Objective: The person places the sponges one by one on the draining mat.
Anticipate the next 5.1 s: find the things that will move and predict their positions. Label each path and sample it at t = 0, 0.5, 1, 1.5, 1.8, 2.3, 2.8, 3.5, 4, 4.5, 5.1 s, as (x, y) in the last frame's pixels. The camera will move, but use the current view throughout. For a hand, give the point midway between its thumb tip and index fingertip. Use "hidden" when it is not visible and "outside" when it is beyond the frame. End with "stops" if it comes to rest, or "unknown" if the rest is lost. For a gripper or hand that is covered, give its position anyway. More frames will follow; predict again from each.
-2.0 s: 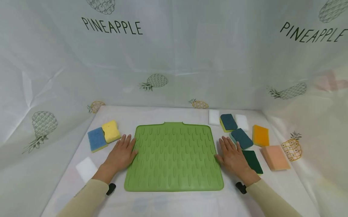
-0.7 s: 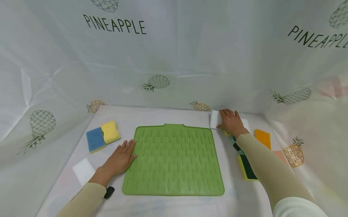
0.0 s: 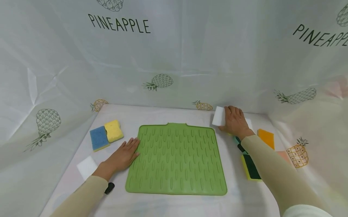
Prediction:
white melamine sponge: (219, 116) (207, 118) (177, 128) (161, 132) (157, 132) (147, 134) stops
right hand: (225, 118) (213, 120) (182, 129) (164, 133) (159, 133) (150, 134) (149, 136) (149, 135) (163, 127) (211, 123) (241, 126)

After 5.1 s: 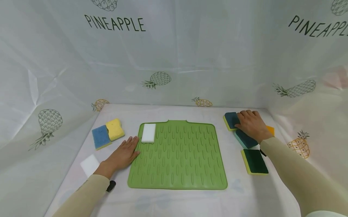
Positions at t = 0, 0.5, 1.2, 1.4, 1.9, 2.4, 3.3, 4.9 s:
dark blue and yellow sponge: (231, 121) (231, 120) (231, 122) (230, 121) (230, 120) (224, 116) (188, 123) (162, 131)
right hand: (241, 121) (239, 119) (236, 122) (235, 122) (236, 122) (230, 118) (192, 124) (164, 132)

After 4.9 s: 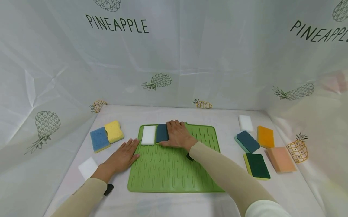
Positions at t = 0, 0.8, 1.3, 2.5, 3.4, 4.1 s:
white melamine sponge: (246, 124) (246, 124) (246, 124) (246, 124) (249, 123) (252, 116)
right hand: (164, 134) (173, 126) (214, 116) (257, 125) (256, 125) (259, 119)

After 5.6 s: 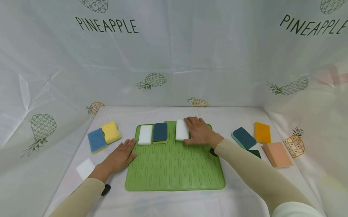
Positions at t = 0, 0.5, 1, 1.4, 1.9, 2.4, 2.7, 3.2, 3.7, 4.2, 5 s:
white melamine sponge: (182, 130) (177, 133) stops
right hand: (185, 131) (179, 133) (178, 133) (177, 133) (177, 133) (178, 132) (192, 128) (234, 129) (254, 140) (245, 139) (245, 136)

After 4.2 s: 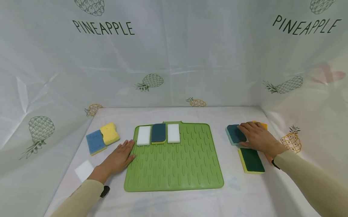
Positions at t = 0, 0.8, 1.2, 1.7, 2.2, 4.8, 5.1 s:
dark blue and teal sponge: (237, 134) (236, 135) (235, 133) (226, 129) (210, 127) (186, 132) (186, 132)
right hand: (242, 137) (242, 135) (240, 135) (231, 130) (214, 128) (188, 132) (188, 131)

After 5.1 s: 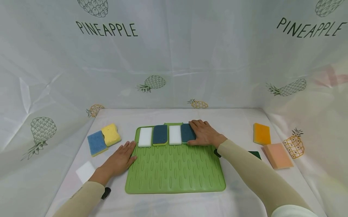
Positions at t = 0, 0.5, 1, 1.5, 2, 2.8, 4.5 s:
orange and yellow sponge: (262, 134) (262, 134) (262, 134) (260, 133) (262, 132) (261, 130) (204, 134)
right hand: (190, 133) (196, 130) (235, 127) (265, 138) (268, 136) (269, 133) (206, 134)

